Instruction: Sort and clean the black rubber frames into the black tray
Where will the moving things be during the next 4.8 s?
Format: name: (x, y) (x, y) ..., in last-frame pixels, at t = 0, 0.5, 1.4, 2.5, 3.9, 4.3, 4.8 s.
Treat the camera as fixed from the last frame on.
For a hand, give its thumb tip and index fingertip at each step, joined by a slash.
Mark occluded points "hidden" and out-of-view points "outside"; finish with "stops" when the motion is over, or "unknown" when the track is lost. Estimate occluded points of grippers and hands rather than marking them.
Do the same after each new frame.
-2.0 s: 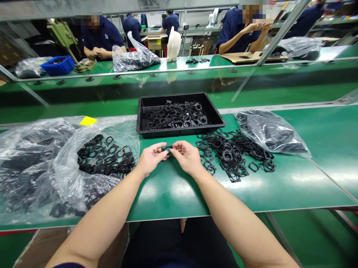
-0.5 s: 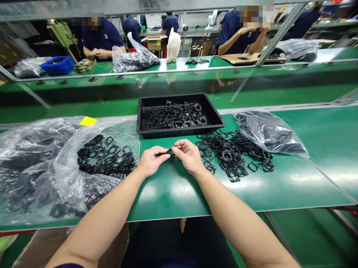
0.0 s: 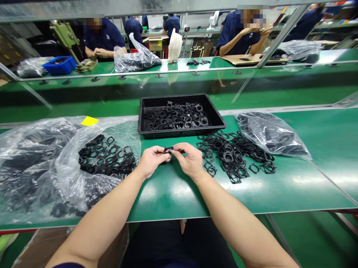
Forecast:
left hand: (170, 155)/(167, 152) (170, 157)/(169, 154) (165, 150)/(162, 143) (164, 153)/(166, 149) (162, 149)/(163, 146) (135, 152)/(134, 144) (136, 153)/(132, 149)
right hand: (173, 150)/(173, 150) (174, 151)/(173, 153) (170, 151)/(171, 151) (194, 146)/(193, 145) (167, 152)/(169, 147) (169, 153)/(171, 148) (172, 153)/(173, 149)

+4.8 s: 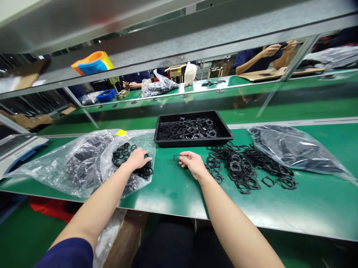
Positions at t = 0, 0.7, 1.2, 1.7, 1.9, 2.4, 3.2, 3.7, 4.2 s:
black rubber frame: hidden (171, 152) (175, 158) (173, 156) (175, 156) (175, 155) (176, 156) (176, 155) (177, 153)
left hand: (151, 157)/(149, 154) (173, 147)/(171, 148) (176, 153)/(177, 152) (179, 155)/(179, 151) (182, 160)/(180, 151) (180, 159)/(180, 151) (181, 161)/(182, 153) (181, 159)/(181, 150) (180, 156)/(179, 148)

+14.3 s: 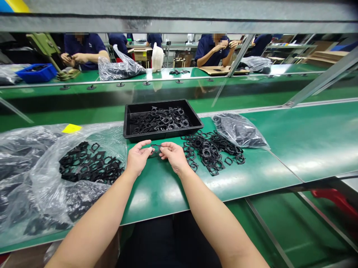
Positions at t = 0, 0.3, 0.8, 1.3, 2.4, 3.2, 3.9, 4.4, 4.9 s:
right hand: (160, 148)/(162, 145) (158, 149)/(158, 149) (156, 151)/(159, 152) (171, 139)/(171, 134) (160, 145)/(161, 145) (161, 145)/(160, 142) (161, 145)/(162, 143) (159, 146)/(161, 143) (157, 150)/(160, 146)

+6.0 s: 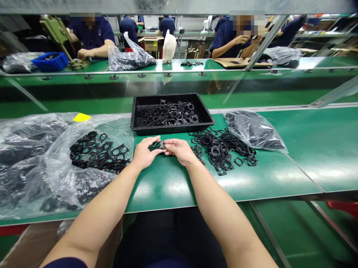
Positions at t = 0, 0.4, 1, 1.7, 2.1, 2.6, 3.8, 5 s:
black rubber frame: (156, 145) (159, 146) (159, 147) (159, 143) (159, 146) (159, 147) (158, 145) (163, 147)
left hand: (163, 149)/(160, 137) (163, 150)/(163, 138) (165, 152)/(163, 140) (162, 145)/(157, 135) (159, 141)/(159, 143) (159, 142)/(159, 144) (157, 140)/(156, 141) (162, 145)/(163, 141)
right hand: (164, 146)/(164, 143) (164, 146)/(164, 141) (163, 146)/(161, 141) (165, 145)/(165, 139) (164, 146)/(164, 140) (163, 146)/(163, 140) (163, 145)/(164, 138) (167, 139)/(169, 137)

